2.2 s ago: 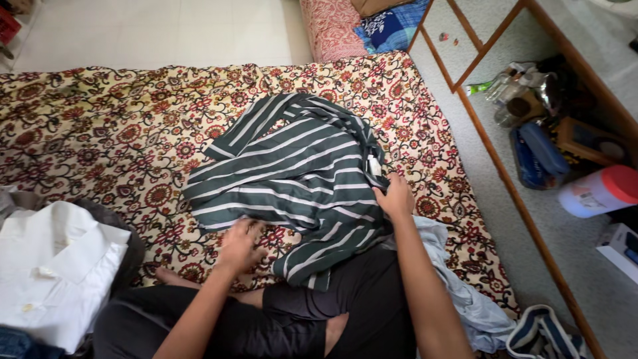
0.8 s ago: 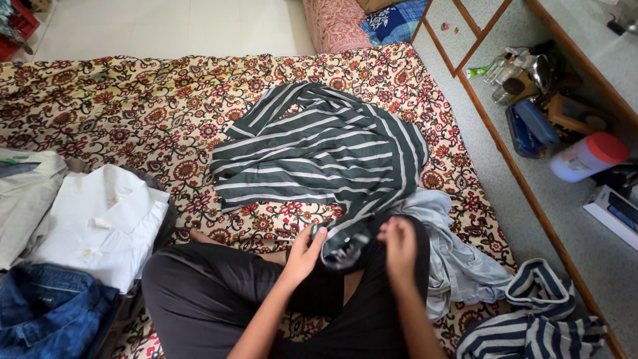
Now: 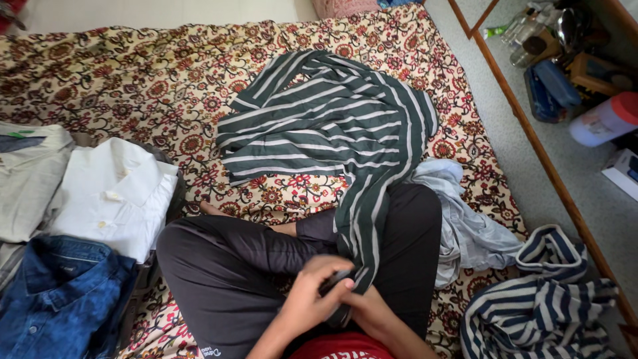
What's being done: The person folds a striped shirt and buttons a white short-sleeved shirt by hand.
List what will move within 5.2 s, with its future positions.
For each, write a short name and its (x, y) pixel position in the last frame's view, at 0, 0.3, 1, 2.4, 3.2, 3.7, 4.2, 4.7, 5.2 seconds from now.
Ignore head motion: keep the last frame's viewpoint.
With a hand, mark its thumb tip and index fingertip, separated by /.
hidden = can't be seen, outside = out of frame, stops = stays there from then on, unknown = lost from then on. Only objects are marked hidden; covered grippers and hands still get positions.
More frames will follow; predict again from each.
dark green shirt with white stripes: (329, 130) (329, 128) (328, 124) (325, 139) (318, 135) (318, 123) stops
left hand: (348, 284)/(345, 266) (332, 316)/(329, 285) (271, 191)/(264, 174) (221, 213)/(218, 207) (235, 213)/(230, 208) (220, 159)/(216, 155) (231, 168)/(220, 154) (230, 163)/(220, 154) (209, 159)/(219, 148)
right hand: (339, 287)/(333, 270) (360, 262)/(348, 257) (417, 171)/(424, 168) (414, 182)/(430, 177) (441, 161)/(435, 165) (425, 118)/(419, 123) (412, 128)/(413, 130) (408, 131)/(415, 137) (405, 135)/(419, 138)

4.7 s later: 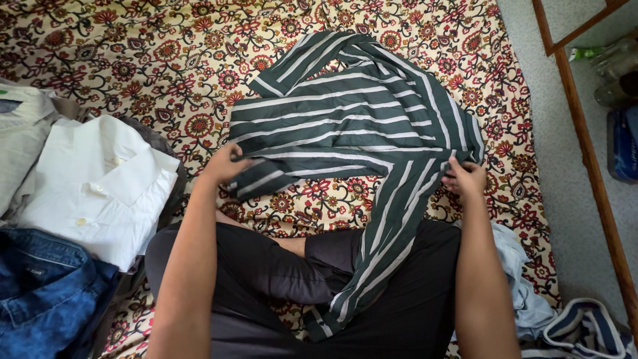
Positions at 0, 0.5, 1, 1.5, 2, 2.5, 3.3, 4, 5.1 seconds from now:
dark green shirt with white stripes: (354, 130) (357, 133) (357, 136) (356, 139) (361, 139) (364, 150) (363, 153) (357, 138) (359, 141)
left hand: (250, 166)/(240, 153) (228, 161)/(240, 149) (240, 174)/(247, 158) (236, 175)/(241, 163) outside/(352, 316) (350, 335)/(342, 314) (270, 207)/(264, 195) (254, 169)/(236, 147) (281, 209)/(285, 174)
right hand: (453, 159)/(458, 165) (449, 163)/(461, 167) (464, 164)/(468, 163) (463, 173)/(468, 176) (455, 178)/(459, 188) (465, 169)/(459, 174) (466, 148)/(457, 149) (413, 174)/(422, 180) (463, 167)/(456, 177)

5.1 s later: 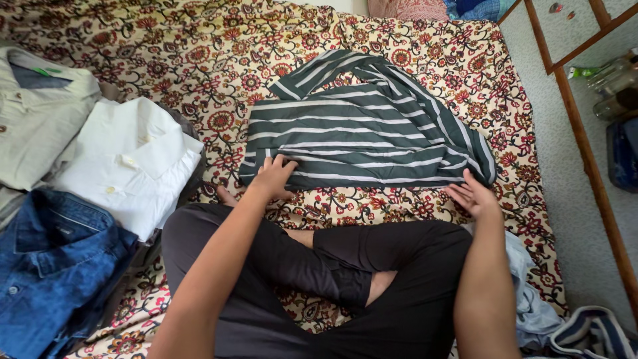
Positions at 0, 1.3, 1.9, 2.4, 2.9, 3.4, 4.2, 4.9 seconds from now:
dark green shirt with white stripes: (367, 140) (365, 161) (357, 160) (360, 151) (358, 151) (355, 155) (355, 148) (363, 163)
left hand: (290, 197)/(296, 165) (268, 210)/(269, 202) (303, 173)/(296, 162) (268, 101)/(270, 93) (279, 98)/(273, 93) (280, 90)/(278, 101) (282, 89)/(280, 78) (286, 109)/(276, 115)
right hand: (465, 171)/(458, 182) (464, 215)/(467, 225) (474, 148)/(488, 153) (458, 122)/(465, 120) (463, 110)/(465, 111) (481, 110)/(484, 111) (486, 105)/(487, 107) (498, 131)/(500, 134)

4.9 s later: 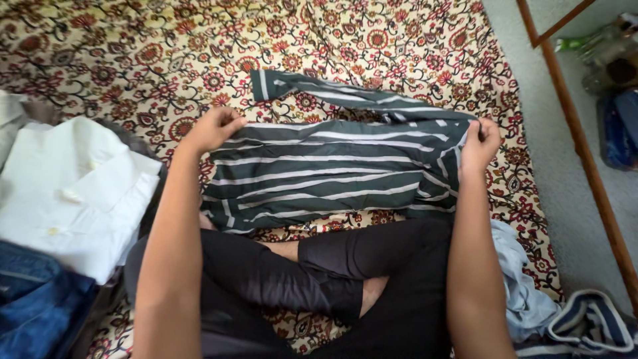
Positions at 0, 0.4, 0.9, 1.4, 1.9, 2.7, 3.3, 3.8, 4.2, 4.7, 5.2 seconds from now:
dark green shirt with white stripes: (337, 172) (335, 180) (337, 183) (339, 186) (337, 184) (336, 182) (338, 186) (331, 184) (332, 184) (331, 183) (339, 179)
left hand: (246, 122)/(237, 130) (217, 174)/(223, 174) (252, 187)/(251, 174) (258, 153)/(245, 155) (268, 83)/(269, 73) (219, 184)/(218, 182) (244, 191)/(240, 170) (236, 171)/(224, 145) (235, 158)/(227, 148) (213, 145)/(199, 138) (311, 223)/(306, 224)
right hand: (475, 123)/(477, 127) (457, 169)/(461, 163) (415, 164)/(428, 152) (431, 152)/(433, 148) (429, 150)/(433, 143) (418, 191)/(421, 182) (376, 159)/(380, 150) (367, 149)/(367, 146) (368, 149)/(369, 152) (367, 158)/(370, 155) (379, 149)/(366, 145)

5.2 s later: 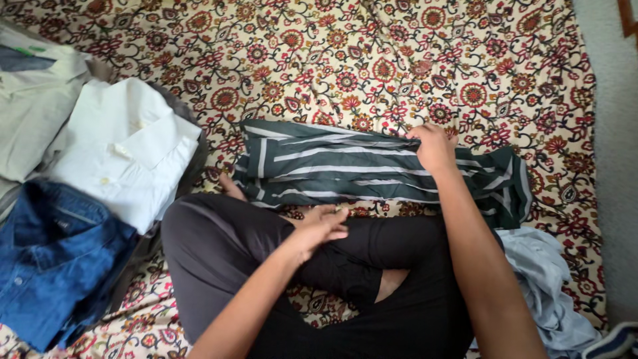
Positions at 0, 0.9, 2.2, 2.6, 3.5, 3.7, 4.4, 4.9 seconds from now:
dark green shirt with white stripes: (377, 170) (366, 167) (414, 172) (397, 170) (373, 150) (379, 152) (374, 140) (368, 136)
left hand: (345, 209)/(338, 209) (271, 174)/(255, 179) (361, 146)/(339, 144) (340, 147)/(330, 141) (417, 156)/(404, 138) (371, 148)/(365, 143) (367, 122)/(348, 99) (372, 167)/(392, 149)
right hand: (424, 143)/(411, 138) (271, 151)/(274, 135) (422, 146)/(422, 138) (418, 174)/(412, 162) (423, 116)/(409, 119) (403, 145)/(414, 127) (416, 141)/(428, 122) (430, 128)/(431, 128)

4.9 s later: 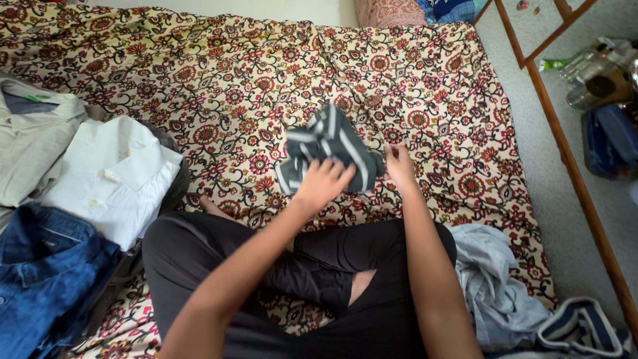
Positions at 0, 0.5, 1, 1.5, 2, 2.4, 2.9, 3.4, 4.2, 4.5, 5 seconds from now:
dark green shirt with white stripes: (329, 155) (331, 189) (332, 190) (329, 189) (328, 184) stops
left hand: (336, 181)/(351, 164) (311, 201)/(289, 194) (303, 192)/(304, 188) (303, 170)/(304, 169) (301, 188)/(296, 194) (299, 181)/(294, 190) (331, 195)/(321, 171) (332, 196)/(322, 171) (332, 197)/(320, 175) (325, 193)/(316, 169) (325, 192)/(321, 173)
right hand: (385, 147)/(388, 149) (357, 185)/(368, 177) (362, 187)/(369, 178) (350, 176)/(351, 174) (353, 182)/(368, 186) (347, 189)/(355, 183) (325, 176)/(338, 152) stops

